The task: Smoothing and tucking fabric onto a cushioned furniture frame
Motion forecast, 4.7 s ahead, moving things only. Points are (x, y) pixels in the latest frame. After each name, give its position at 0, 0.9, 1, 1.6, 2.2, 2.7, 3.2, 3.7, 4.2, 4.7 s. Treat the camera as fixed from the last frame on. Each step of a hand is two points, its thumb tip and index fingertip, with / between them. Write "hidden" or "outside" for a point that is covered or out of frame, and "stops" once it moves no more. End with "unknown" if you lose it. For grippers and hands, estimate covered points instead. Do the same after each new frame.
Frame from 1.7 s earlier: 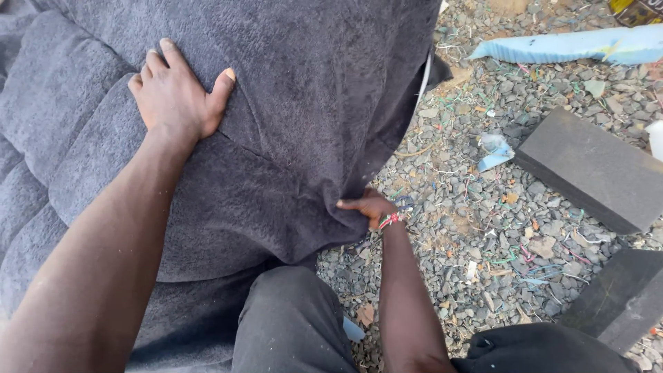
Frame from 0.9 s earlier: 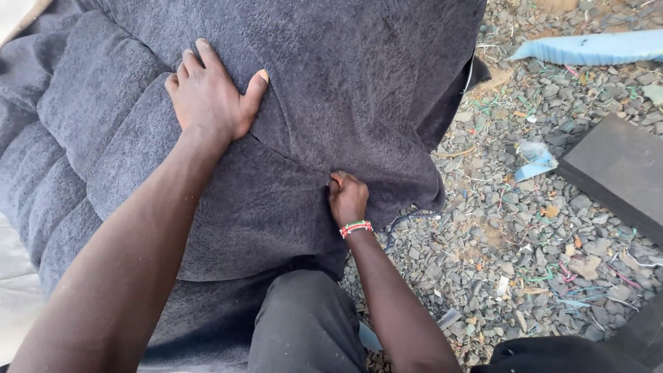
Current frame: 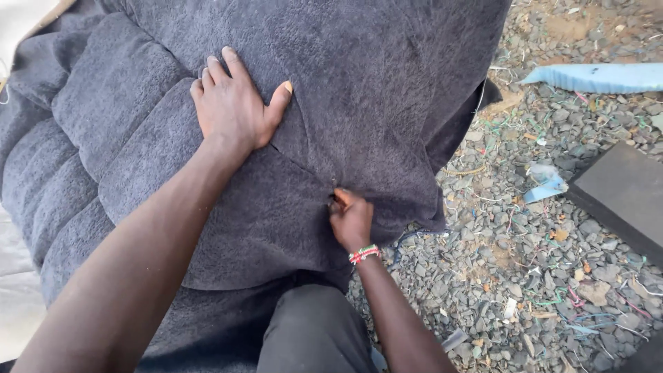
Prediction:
dark grey plush upholstery fabric: (275, 140) (279, 137) (280, 139) (262, 107) (235, 112) (213, 104) (211, 112) (210, 102) (215, 111) (213, 118)
left hand: (291, 81)/(226, 48) (289, 80)/(227, 46) (290, 79)/(228, 45) (292, 81)/(230, 46) (246, 44)/(240, 43) (211, 94)/(202, 71) (206, 95)/(197, 73) (221, 98)/(218, 74) (224, 91)/(225, 72) (225, 90)/(223, 72)
right hand: (332, 202)/(334, 194) (322, 186)/(308, 170) (311, 191)/(301, 164) (328, 190)/(314, 173) (240, 131)/(228, 105) (159, 58)/(178, 58) (156, 65)/(202, 89) (139, 64)/(172, 88) (226, 127)/(256, 109) (328, 187)/(325, 185)

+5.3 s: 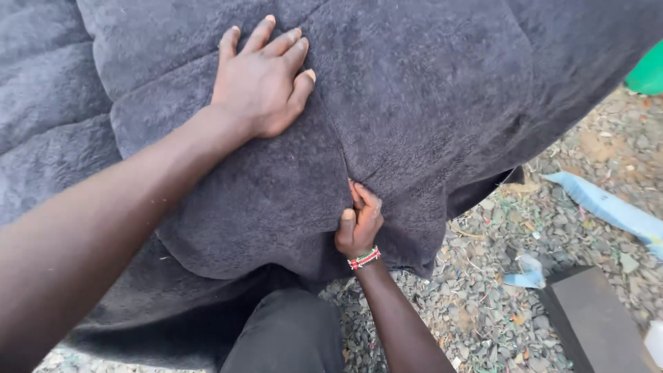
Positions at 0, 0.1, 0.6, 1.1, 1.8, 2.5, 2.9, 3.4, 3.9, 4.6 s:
dark grey plush upholstery fabric: (306, 119) (307, 125) (299, 132) (298, 141) (302, 145) (296, 131) (304, 133) (309, 136) (309, 128) (313, 141)
left hand: (312, 73)/(305, 40) (316, 73)/(304, 44) (375, 77)/(300, 32) (375, 76)/(300, 33) (373, 79)/(302, 37) (372, 76)/(303, 44) (366, 84)/(303, 43) (371, 78)/(303, 41) (374, 80)/(308, 44) (370, 77)/(304, 50)
right hand: (349, 210)/(360, 185) (347, 215)/(361, 189) (343, 230)/(350, 218) (343, 222)/(349, 195) (351, 207)/(348, 197) (348, 203)/(344, 219) (344, 217)/(345, 214) (388, 176)/(403, 169) (361, 225)/(356, 229) (359, 218)/(355, 212)

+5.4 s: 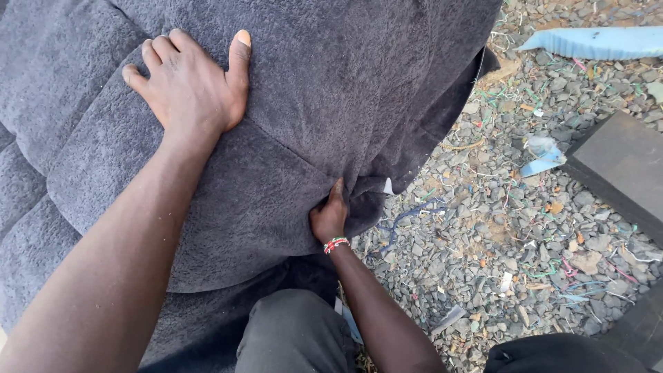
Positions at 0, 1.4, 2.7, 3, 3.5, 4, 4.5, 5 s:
dark grey plush upholstery fabric: (243, 135) (244, 126) (249, 129) (241, 123) (246, 123) (241, 124) (252, 121) (244, 126)
right hand: (318, 208)/(342, 177) (321, 199)/(329, 173) (316, 207)/(328, 181) (332, 187)/(330, 184) (332, 194)/(325, 180) (324, 185)/(328, 186) (303, 172)/(290, 153) (343, 170)/(331, 174)

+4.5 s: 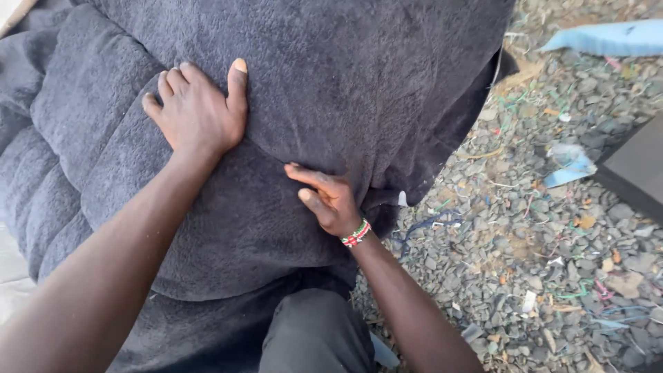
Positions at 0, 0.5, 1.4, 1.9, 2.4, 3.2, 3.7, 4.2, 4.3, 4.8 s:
dark grey plush upholstery fabric: (254, 145) (251, 147) (255, 140) (252, 149) (253, 154) (212, 170) (196, 192) (205, 191) (208, 191) (239, 168)
left hand: (240, 66)/(192, 79) (241, 69)/(189, 79) (235, 67)/(183, 77) (238, 63)/(190, 79) (242, 70)/(188, 78) (231, 66)/(177, 71) (249, 64)/(186, 64) unknown
right hand: (301, 192)/(290, 174) (350, 186)/(339, 189) (345, 201)/(356, 205) (329, 232)/(327, 227) (340, 206)/(332, 192) (329, 227)/(338, 222) outside/(53, 322) (212, 255)/(204, 230) (341, 191)/(344, 187) (356, 178)/(361, 180)

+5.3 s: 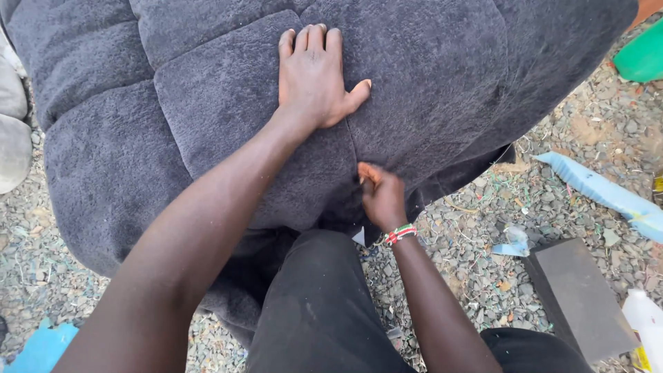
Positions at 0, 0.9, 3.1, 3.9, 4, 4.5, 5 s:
dark grey plush upholstery fabric: (300, 119) (307, 114) (285, 137) (282, 141) (280, 146) (293, 133) (298, 132)
right hand: (365, 182)/(356, 166) (335, 204)/(343, 176) (314, 258)/(311, 250) (258, 258)/(253, 245) (253, 259)/(247, 247) (294, 251)/(281, 241) (330, 208)/(350, 185)

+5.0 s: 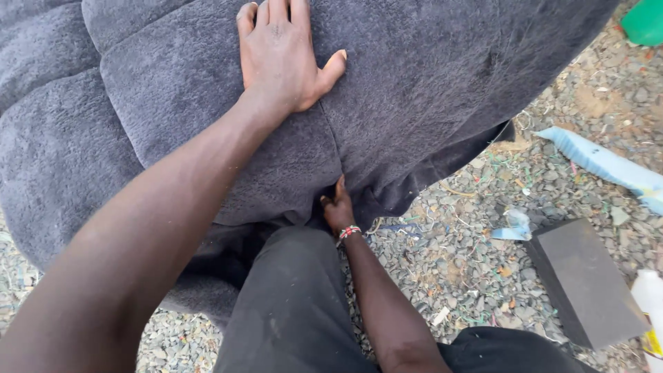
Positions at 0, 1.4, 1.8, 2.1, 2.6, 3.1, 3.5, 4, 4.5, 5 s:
dark grey plush upholstery fabric: (280, 114) (280, 115) (278, 113) (281, 112) (293, 85) (375, 61) (384, 42) (374, 49) (375, 37) (337, 51)
right hand: (323, 195)/(343, 169) (293, 214)/(303, 210) (317, 198)/(321, 194) (329, 192)/(330, 190) (382, 137)/(383, 138) (455, 76)/(496, 56) (448, 62)/(479, 54) (456, 67)/(485, 43) (454, 61)/(498, 34) (453, 60)/(479, 32)

